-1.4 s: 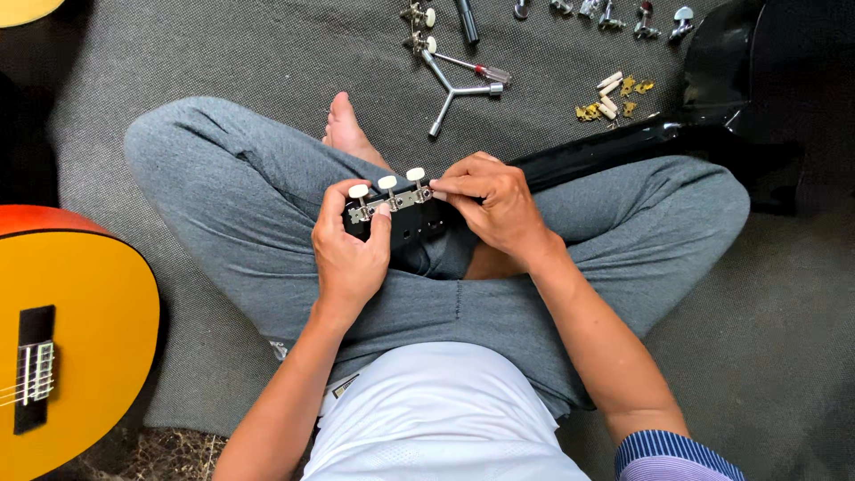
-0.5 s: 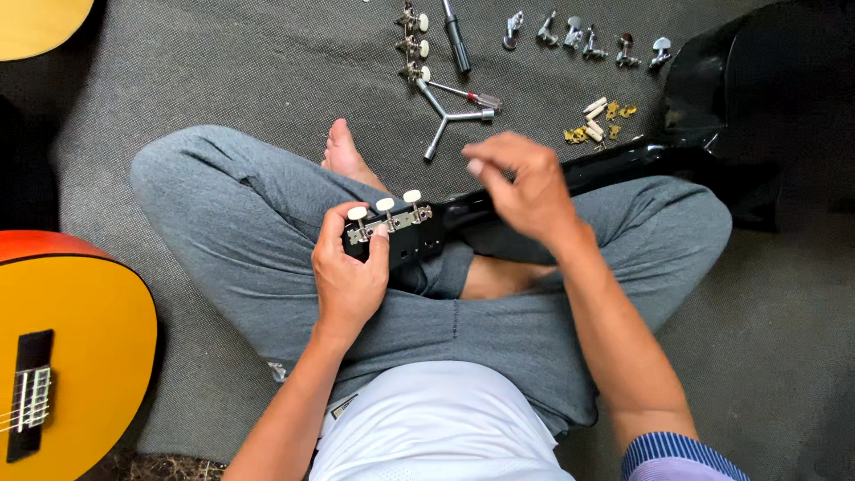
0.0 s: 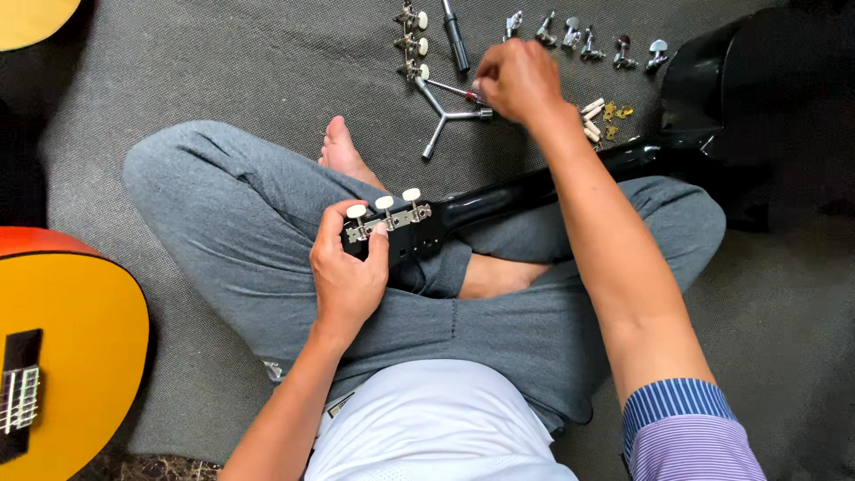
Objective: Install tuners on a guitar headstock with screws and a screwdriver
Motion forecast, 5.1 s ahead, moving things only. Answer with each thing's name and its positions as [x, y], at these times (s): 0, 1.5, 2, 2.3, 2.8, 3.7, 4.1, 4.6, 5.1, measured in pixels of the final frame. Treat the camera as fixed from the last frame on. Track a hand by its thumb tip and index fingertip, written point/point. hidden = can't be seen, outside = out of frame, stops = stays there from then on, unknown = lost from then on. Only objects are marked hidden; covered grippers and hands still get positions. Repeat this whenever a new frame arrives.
small red-handled screwdriver: [468, 95] [469, 218] [465, 218] [453, 215] [432, 221] [437, 219] [438, 218] stops
black guitar: [661, 151] [670, 160] [666, 160] [667, 161] [664, 168] [665, 169] [665, 169] [670, 170] [675, 166]
right hand: [475, 82]/[477, 79] [491, 219]/[478, 213] [484, 219]/[475, 213] [471, 211]/[478, 220] [459, 221]/[465, 232] [458, 206]/[465, 213] [466, 205]/[463, 213] [469, 204]/[466, 209] [464, 206]/[470, 211]

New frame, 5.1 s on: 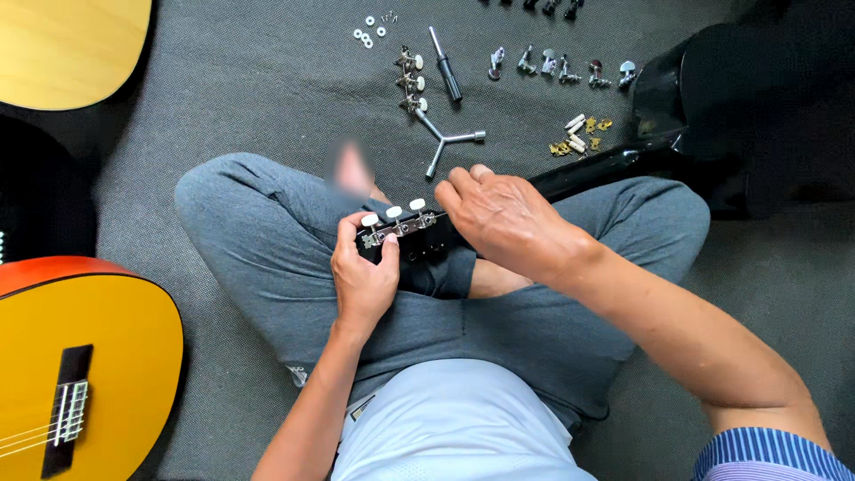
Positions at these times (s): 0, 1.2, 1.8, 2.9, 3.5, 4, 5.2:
right hand: [460, 206]/[466, 210] [468, 210]/[473, 215] [465, 219]/[465, 222] [455, 206]/[476, 215] [465, 213]/[469, 229] [467, 212]/[465, 211] [465, 220]/[467, 225]

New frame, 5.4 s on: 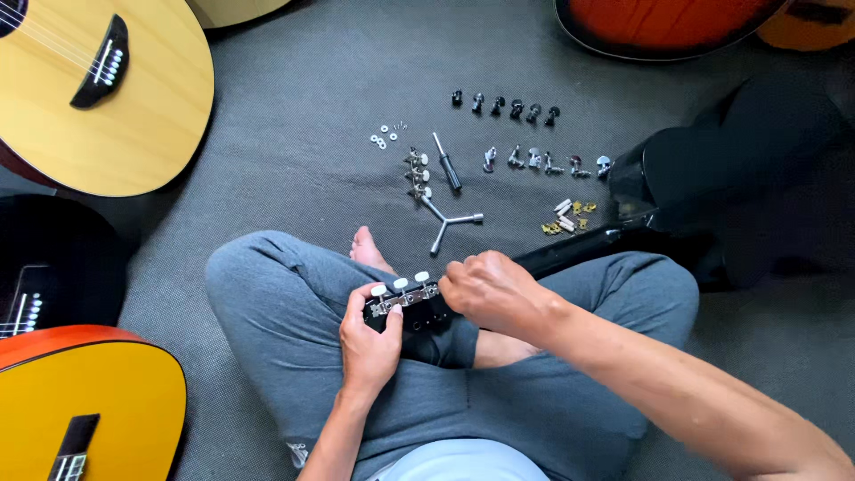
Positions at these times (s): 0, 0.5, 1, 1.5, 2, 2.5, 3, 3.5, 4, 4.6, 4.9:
small red-handled screwdriver: hidden hidden hidden hidden hidden [442, 291] [436, 284] [438, 283] [446, 278] [428, 282] [440, 284]
black guitar: [624, 232] [625, 233] [620, 237] [621, 237] [620, 239] [611, 247] [604, 239] [592, 233] [594, 232] [591, 235] [585, 235]
right hand: [461, 285]/[462, 292] [455, 278]/[452, 278] [455, 282]/[463, 295] [467, 292]/[452, 270] [462, 296]/[468, 300] [453, 282]/[459, 280] [460, 291]/[459, 292] [452, 282]/[459, 290] [455, 277]/[456, 285] [445, 280]/[462, 293] [445, 281]/[449, 290]

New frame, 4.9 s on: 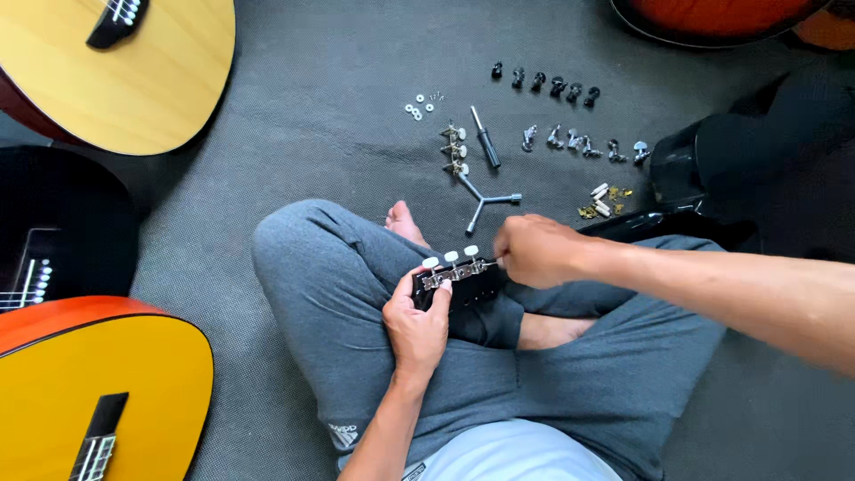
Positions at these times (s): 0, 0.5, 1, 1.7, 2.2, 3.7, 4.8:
small red-handled screwdriver: [494, 262] [499, 259] [501, 258] [503, 258] [543, 189] [436, 95] [444, 262]
black guitar: [667, 218] [673, 220] [673, 224] [673, 217] [686, 215] [661, 181] [678, 209]
three-peg tuner strip with white knobs: [454, 271] [454, 269] [453, 274] [452, 268] [456, 269] [449, 259] [427, 270]
left hand: [447, 282]/[433, 266] [445, 280]/[430, 263] [445, 283]/[431, 267] [442, 282]/[429, 265] [445, 280]/[430, 262] [438, 272]/[428, 251] [425, 284]/[423, 253]
right hand: [500, 259]/[504, 269] [515, 260]/[518, 261] [505, 265]/[523, 281] [519, 253]/[511, 264] [558, 203]/[549, 203] [440, 99]/[443, 101] [443, 263]/[436, 265]

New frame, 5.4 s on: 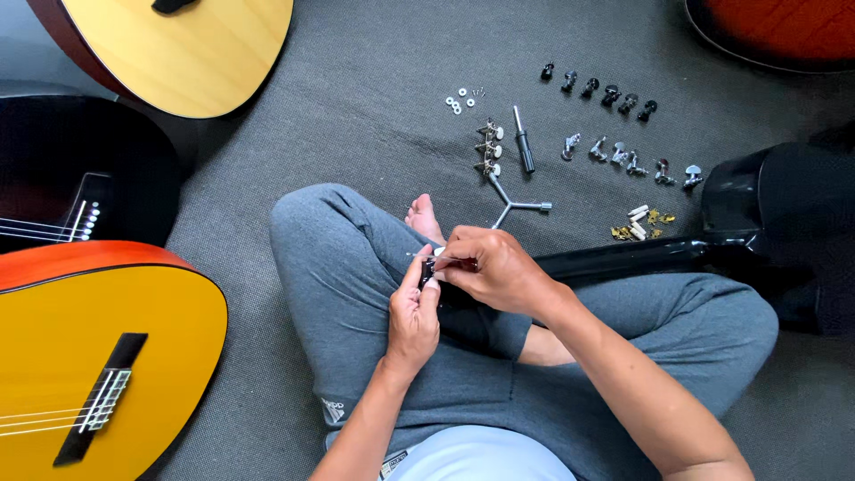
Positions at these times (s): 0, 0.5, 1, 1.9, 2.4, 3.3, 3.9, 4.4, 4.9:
small red-handled screwdriver: [448, 259] [429, 274] [423, 272] [462, 269] [476, 270] hidden hidden hidden hidden
three-peg tuner strip with white knobs: [437, 265] hidden hidden [444, 260] [456, 264] [469, 265] stops
left hand: [432, 281]/[432, 245] [430, 287]/[429, 246] [432, 290]/[429, 247] [441, 276]/[444, 276] stops
right hand: [441, 271]/[439, 273] [441, 268]/[448, 274] [438, 279]/[447, 275] [449, 269]/[445, 273] [453, 279]/[457, 268] [486, 294]/[448, 283] [489, 295]/[453, 284] [490, 300]/[454, 279] [489, 299]/[449, 276]

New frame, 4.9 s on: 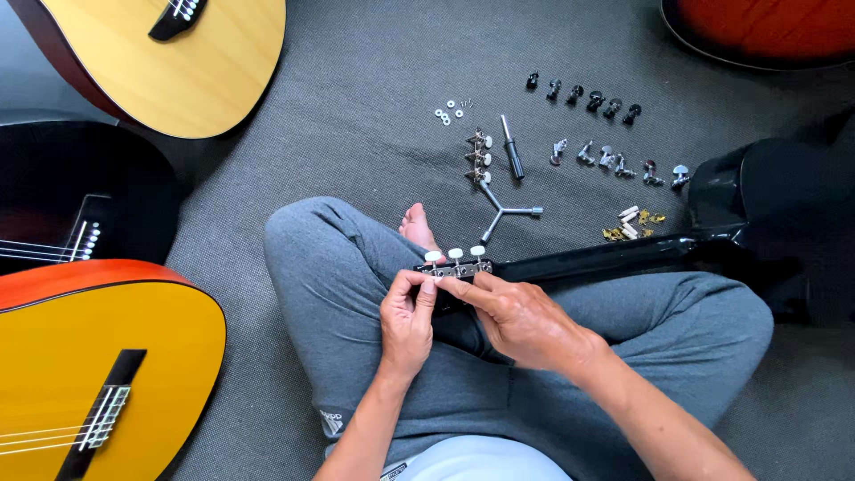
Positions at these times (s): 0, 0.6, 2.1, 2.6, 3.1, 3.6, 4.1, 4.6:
black guitar: [699, 244] [697, 249] [687, 252] stops
three-peg tuner strip with white knobs: [457, 269] [435, 272] hidden hidden hidden hidden hidden hidden
left hand: [430, 278]/[438, 283] [428, 285]/[417, 257] [428, 287]/[425, 255] stops
right hand: [478, 304]/[437, 282] [483, 278]/[442, 281] [433, 262]/[436, 266] [437, 268]/[450, 283] [436, 270]/[442, 274] [441, 277]/[461, 293] [435, 283]/[444, 289] [435, 273]/[456, 287]

